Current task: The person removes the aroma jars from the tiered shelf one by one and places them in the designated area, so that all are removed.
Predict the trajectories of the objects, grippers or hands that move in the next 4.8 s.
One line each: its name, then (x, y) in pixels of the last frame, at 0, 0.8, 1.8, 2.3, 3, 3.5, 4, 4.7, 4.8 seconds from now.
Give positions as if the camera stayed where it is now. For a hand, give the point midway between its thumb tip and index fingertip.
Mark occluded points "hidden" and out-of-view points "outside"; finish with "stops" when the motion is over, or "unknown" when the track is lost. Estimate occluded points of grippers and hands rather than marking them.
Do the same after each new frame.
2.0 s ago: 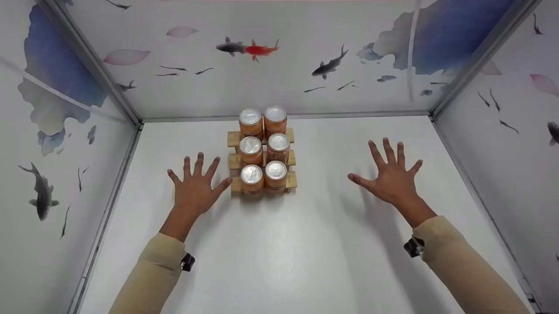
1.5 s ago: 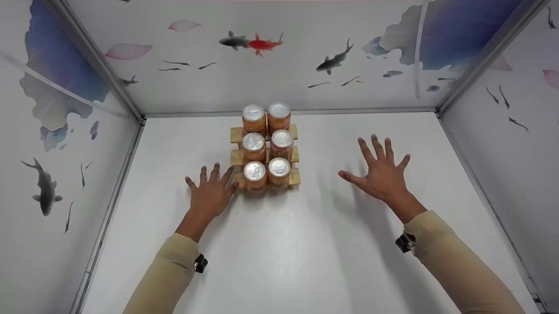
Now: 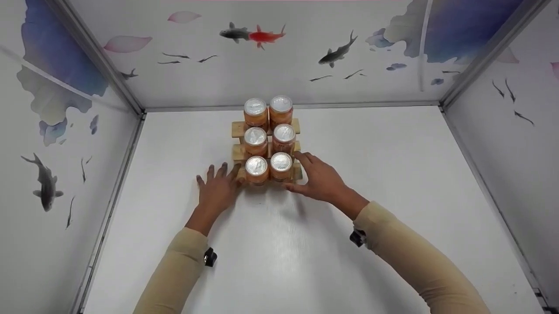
orange jar with silver lid: (281, 167) (281, 166) (299, 164) (315, 161) (331, 155) stops
right hand: (293, 170) (283, 167) (301, 166) (318, 161) (333, 155) stops

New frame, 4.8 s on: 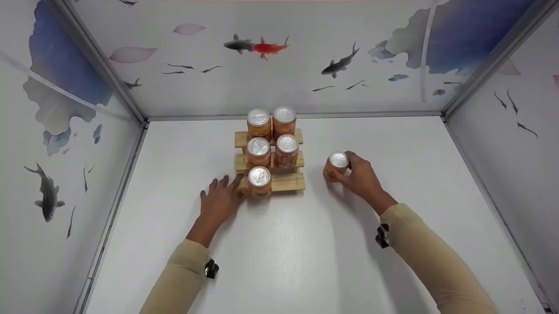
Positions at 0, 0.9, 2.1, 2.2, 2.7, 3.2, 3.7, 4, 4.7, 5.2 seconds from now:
orange jar with silver lid: (259, 181) (259, 181) (259, 181) (259, 181) (259, 181) (260, 181) (266, 179) (279, 178) (311, 179) (331, 178)
right hand: (339, 165) (322, 159) (278, 180) (276, 180) (266, 181) (262, 181) (269, 180) (280, 179) (311, 180) (331, 177)

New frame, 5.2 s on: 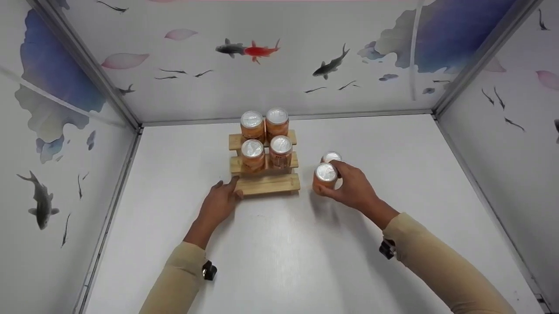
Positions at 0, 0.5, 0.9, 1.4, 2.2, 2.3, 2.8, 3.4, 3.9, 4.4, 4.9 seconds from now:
orange jar with silver lid: (325, 178) (338, 179) (349, 177) (355, 171) (352, 164) stops
right hand: (325, 177) (340, 178) (350, 178) (356, 171) (353, 165) (353, 164) (353, 163) (355, 154) (335, 148) (306, 147) (288, 148)

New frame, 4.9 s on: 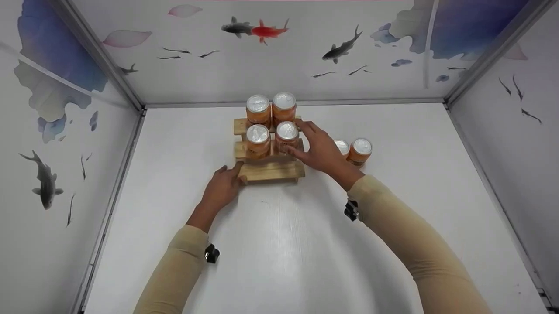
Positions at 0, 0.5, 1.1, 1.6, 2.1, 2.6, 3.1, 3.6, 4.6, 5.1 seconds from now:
orange jar with silver lid: (286, 137) (287, 136) (286, 136) (291, 136) (302, 137) (313, 141) (321, 149) (327, 157) (340, 171) (340, 174)
right hand: (294, 135) (290, 135) (290, 134) (293, 134) (306, 133) (317, 138) (324, 146) (330, 155) (341, 169) (341, 172)

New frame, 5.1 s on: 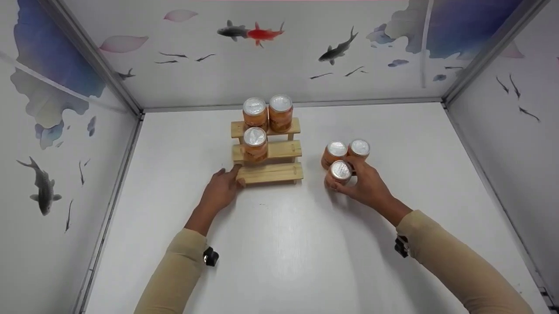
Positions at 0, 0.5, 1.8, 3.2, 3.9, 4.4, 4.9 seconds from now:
right hand: (340, 173) (339, 173) (339, 170) (307, 150) (290, 147) (281, 145) (271, 142)

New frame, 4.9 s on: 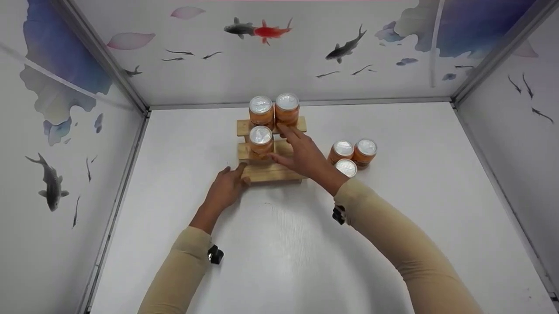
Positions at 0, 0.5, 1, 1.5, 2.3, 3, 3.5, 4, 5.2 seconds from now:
orange jar with silver lid: (261, 141) (261, 141) (261, 141) (260, 141) (263, 141) (273, 143) (288, 143) (298, 144) (328, 146)
right hand: (277, 141) (272, 139) (268, 140) (265, 140) (265, 141) (274, 142) (289, 142) (298, 144) (331, 145)

